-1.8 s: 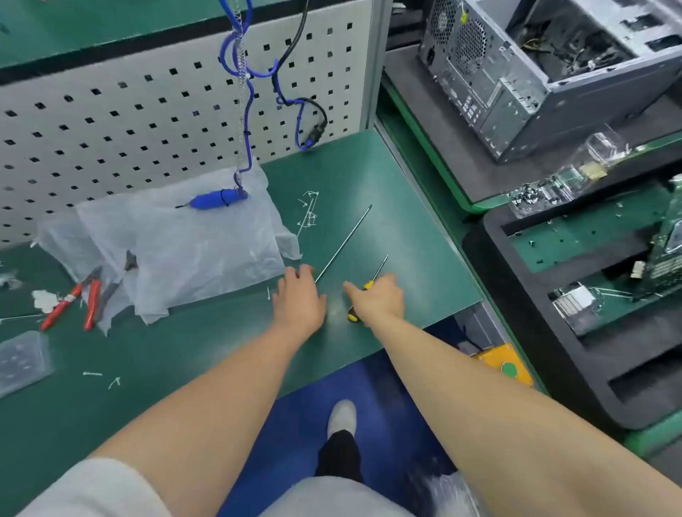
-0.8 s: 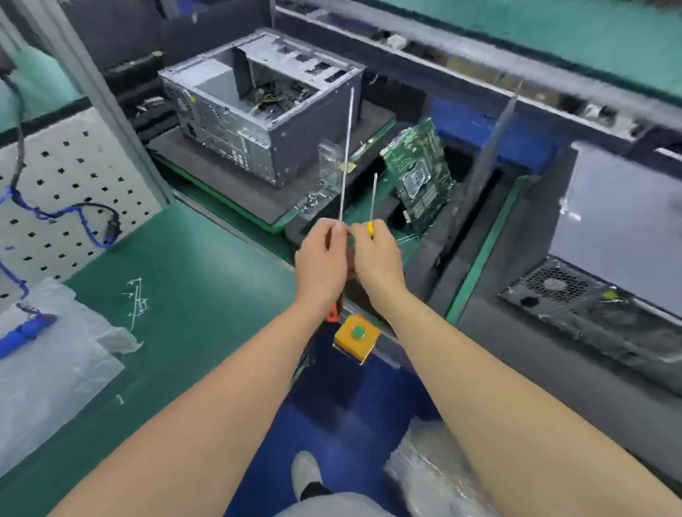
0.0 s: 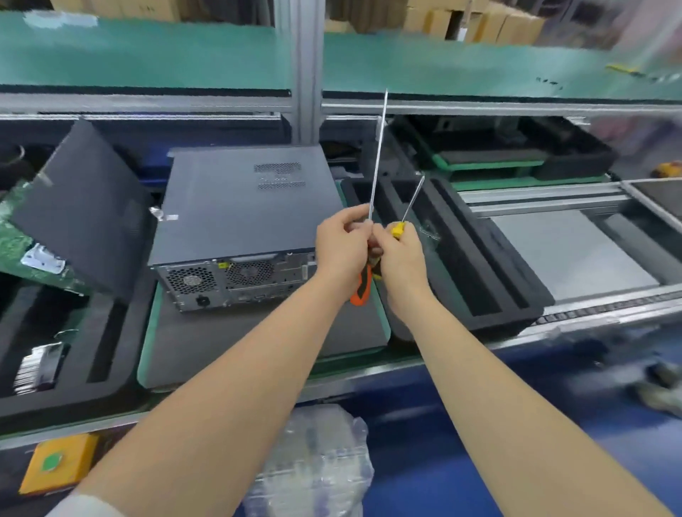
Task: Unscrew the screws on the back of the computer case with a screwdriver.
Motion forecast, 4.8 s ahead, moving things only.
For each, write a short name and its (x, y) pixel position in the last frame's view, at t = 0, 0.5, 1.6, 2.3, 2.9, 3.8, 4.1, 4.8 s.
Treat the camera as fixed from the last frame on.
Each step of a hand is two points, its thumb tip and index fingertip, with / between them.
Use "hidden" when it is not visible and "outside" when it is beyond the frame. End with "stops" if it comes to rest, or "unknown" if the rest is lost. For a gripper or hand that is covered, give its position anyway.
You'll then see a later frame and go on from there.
long orange-handled screwdriver: (371, 219) (396, 271) (354, 311) stops
yellow and black screwdriver: (399, 228) (405, 271) (383, 250) (364, 280) (360, 282) (359, 279) (355, 285) (360, 280)
left hand: (366, 228)/(371, 210) (377, 278)/(380, 267) (343, 251)/(358, 258) (344, 256)/(355, 253) stops
right hand: (373, 229)/(383, 241) (381, 294)/(393, 281) (375, 254)/(368, 259) (364, 278)/(360, 290) (362, 282)/(348, 290) (361, 283)/(347, 289) (352, 283)/(351, 301) (360, 281)/(345, 290)

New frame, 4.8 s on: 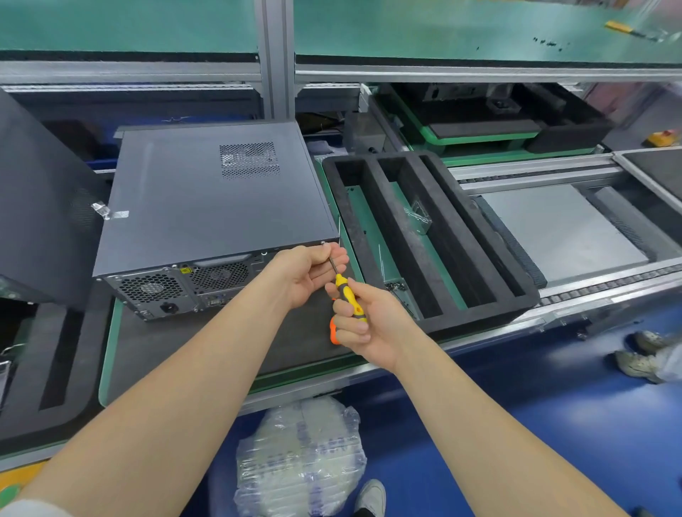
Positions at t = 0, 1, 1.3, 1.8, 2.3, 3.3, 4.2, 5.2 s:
yellow and black screwdriver: (342, 284) (339, 288) (342, 286) (339, 290) (337, 289) (342, 293) (340, 295) (234, 322)
left hand: (327, 252)/(338, 251) (326, 256)/(338, 253) (325, 258)/(337, 255) (330, 258)/(336, 255) (326, 257)/(337, 253) (324, 251)/(337, 250) (329, 251)/(337, 250) (184, 283)/(206, 273)
right hand: (342, 284)/(324, 296) (336, 286)/(320, 299) (341, 295)/(353, 296) (338, 276)/(319, 303) (319, 291)/(331, 298) (332, 285)/(328, 303) (335, 287)/(322, 302) (233, 323)/(215, 338)

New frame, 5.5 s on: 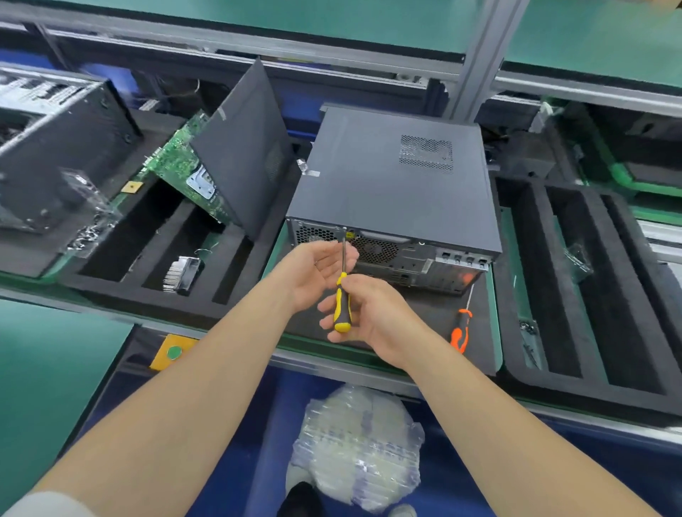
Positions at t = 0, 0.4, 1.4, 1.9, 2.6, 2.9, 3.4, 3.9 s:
yellow and black screwdriver: (342, 282) (338, 279) (337, 276) (339, 281) (334, 277) (333, 273) (323, 265) (329, 266)
left hand: (338, 246)/(352, 249) (344, 242)/(354, 241) (347, 241)/(354, 245) (349, 243)/(356, 239) (344, 242)/(355, 238) (342, 241)/(354, 237) (331, 217)/(341, 239) (339, 155)/(313, 166)
right hand: (342, 282)/(327, 291) (337, 275)/(324, 282) (324, 282)/(339, 279) (338, 263)/(328, 285) (332, 267)/(308, 285) (326, 272)/(318, 281) (321, 254)/(303, 266) (335, 256)/(318, 272)

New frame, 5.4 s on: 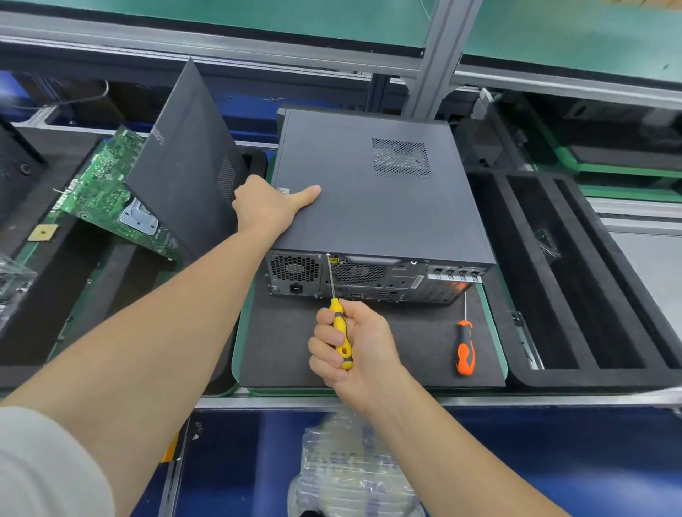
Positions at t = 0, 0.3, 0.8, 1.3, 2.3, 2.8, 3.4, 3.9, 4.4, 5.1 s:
yellow and black screwdriver: (338, 312) (328, 318) (346, 311) (319, 319) (349, 321) (339, 325) (340, 325) (341, 324) (345, 324) (353, 324)
small silver screw: (328, 255) (328, 256) (330, 258) (331, 259) (335, 263) stops
left hand: (318, 185)/(270, 194) (318, 185)/(275, 196) (316, 187)/(274, 198) (315, 188)/(270, 200) (326, 276)/(334, 288) (341, 269)/(348, 272) (342, 273)/(352, 275) (337, 274)/(353, 275) (346, 272)/(355, 279) (337, 272)/(353, 275)
right hand: (333, 306)/(323, 322) (330, 297)/(317, 324) (335, 294)/(346, 334) (318, 299)/(303, 320) (351, 319)/(335, 333) (328, 315)/(320, 332) (315, 345)/(337, 339) (337, 337)/(327, 333) (328, 317)/(331, 331) (315, 325)/(328, 335)

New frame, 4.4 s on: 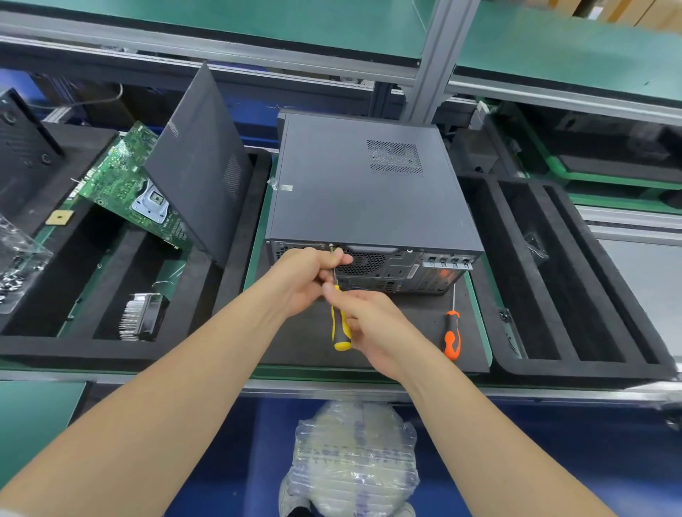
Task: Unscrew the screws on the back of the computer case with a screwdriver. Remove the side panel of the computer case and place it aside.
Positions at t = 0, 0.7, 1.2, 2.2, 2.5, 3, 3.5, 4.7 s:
yellow and black screwdriver: (338, 300) (344, 298) (337, 298) (348, 323) (363, 329) (488, 298) (558, 273) (547, 251)
small silver screw: (331, 247) (332, 246) (332, 247) (328, 268) hidden hidden hidden hidden
left hand: (341, 255)/(349, 262) (332, 255)/(347, 258) (332, 258)/(344, 256) (325, 272)/(331, 267) (327, 283)/(333, 280) (439, 304)/(459, 288) (516, 276)/(524, 272) (534, 228)/(540, 235)
right hand: (322, 291)/(324, 307) (310, 298)/(322, 308) (320, 304)/(319, 299) (334, 284)/(321, 322) (349, 298)/(337, 334) (462, 279)/(467, 300) (544, 260)/(540, 273) (533, 241)/(529, 250)

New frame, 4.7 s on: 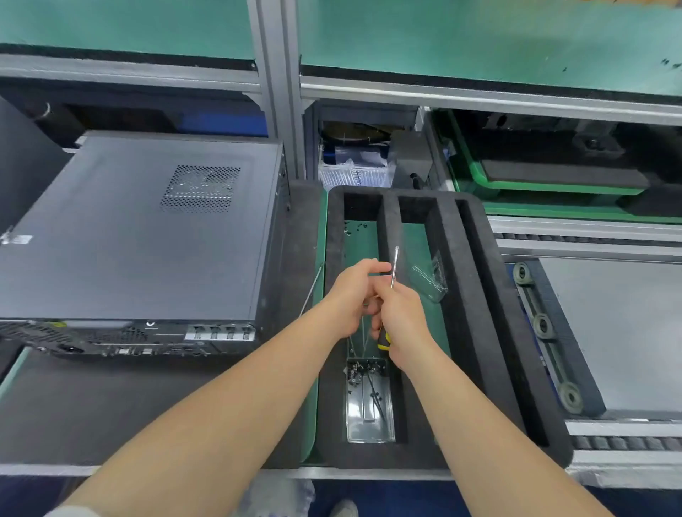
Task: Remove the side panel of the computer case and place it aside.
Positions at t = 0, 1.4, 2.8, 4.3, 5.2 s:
yellow and black screwdriver: (389, 298) (120, 304) (109, 321) (99, 360) (22, 196)
dark gray vented side panel: (144, 224) (147, 219) (150, 224) (140, 230) (74, 191)
left hand: (379, 267)/(393, 274) (91, 329)/(83, 247) (94, 325)/(93, 264) (88, 324)/(95, 265) outside/(2, 186)
right hand: (375, 285)/(365, 298) (101, 332)/(121, 257) (123, 325)/(114, 259) (87, 311)/(103, 328) outside/(40, 205)

